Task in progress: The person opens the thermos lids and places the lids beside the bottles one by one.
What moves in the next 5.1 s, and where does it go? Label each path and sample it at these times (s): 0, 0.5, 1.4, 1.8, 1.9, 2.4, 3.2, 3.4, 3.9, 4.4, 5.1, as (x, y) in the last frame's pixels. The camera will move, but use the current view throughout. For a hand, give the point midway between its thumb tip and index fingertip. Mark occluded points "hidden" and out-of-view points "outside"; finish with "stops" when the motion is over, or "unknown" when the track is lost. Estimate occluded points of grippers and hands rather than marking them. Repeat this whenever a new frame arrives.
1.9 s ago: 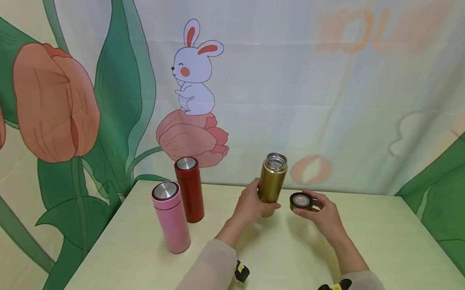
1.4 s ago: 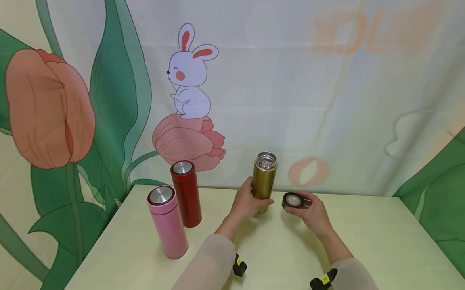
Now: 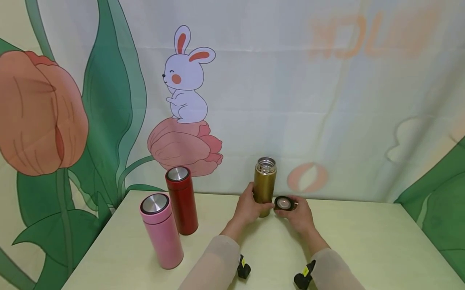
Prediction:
left hand: (258, 190) (257, 188) (255, 187) (251, 189) (250, 190) (251, 196) (244, 210) (239, 214) (223, 226) (210, 234) (177, 238)
right hand: (270, 198) (271, 196) (272, 196) (276, 197) (276, 197) (275, 200) (271, 211) (267, 215) (250, 223) (230, 230) (208, 234)

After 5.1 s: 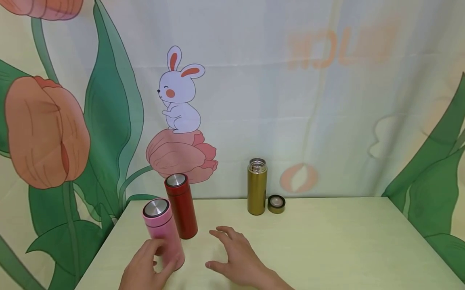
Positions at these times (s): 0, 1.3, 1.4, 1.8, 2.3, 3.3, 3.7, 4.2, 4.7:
pink thermos bottle: (166, 238) (165, 239) (165, 240) (165, 239) (165, 239) (179, 240) (188, 239) (198, 237) (209, 234)
pink thermos lid with steel top: (156, 210) (156, 210) (157, 210) (156, 210) (157, 210) (172, 210) (180, 208) (191, 206) (205, 203)
left hand: (177, 240) (167, 228) (167, 228) (171, 229) (171, 228) (183, 229) (190, 228) (200, 224) (209, 222)
right hand: (206, 235) (184, 228) (183, 228) (177, 230) (177, 230) (187, 230) (194, 229) (202, 227) (212, 225)

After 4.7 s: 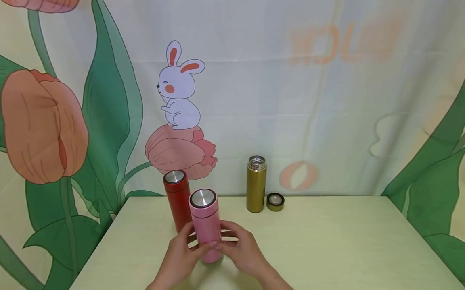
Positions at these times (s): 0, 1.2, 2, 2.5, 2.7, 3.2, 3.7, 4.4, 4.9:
pink thermos bottle: (208, 231) (237, 226) (249, 223) (255, 223) (256, 225) (257, 226) stops
pink thermos lid with steel top: (203, 201) (235, 194) (249, 191) (256, 192) (257, 193) (258, 194) (259, 196) stops
left hand: (208, 219) (233, 215) (245, 212) (250, 212) (250, 213) (251, 215) stops
right hand: (211, 222) (237, 218) (248, 216) (253, 217) (254, 217) (254, 218) stops

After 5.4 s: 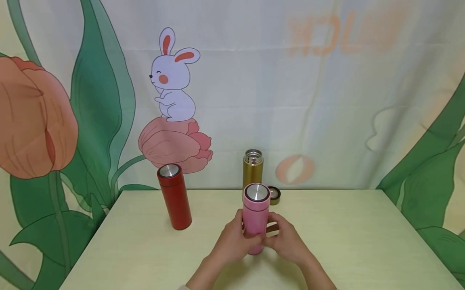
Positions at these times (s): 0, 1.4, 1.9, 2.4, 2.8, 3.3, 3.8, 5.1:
right hand: (250, 219) (248, 223) (251, 220) (252, 210) (251, 198) (248, 191) (244, 192) (243, 191)

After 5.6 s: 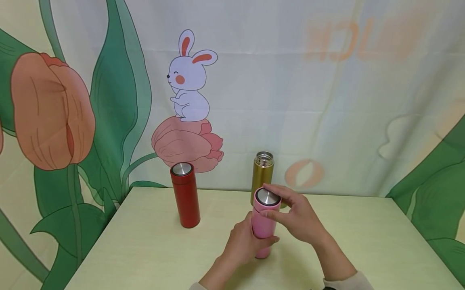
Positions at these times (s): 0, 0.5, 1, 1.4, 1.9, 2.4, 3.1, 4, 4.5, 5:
right hand: (254, 193) (254, 193) (254, 193) (252, 191) (250, 196) stops

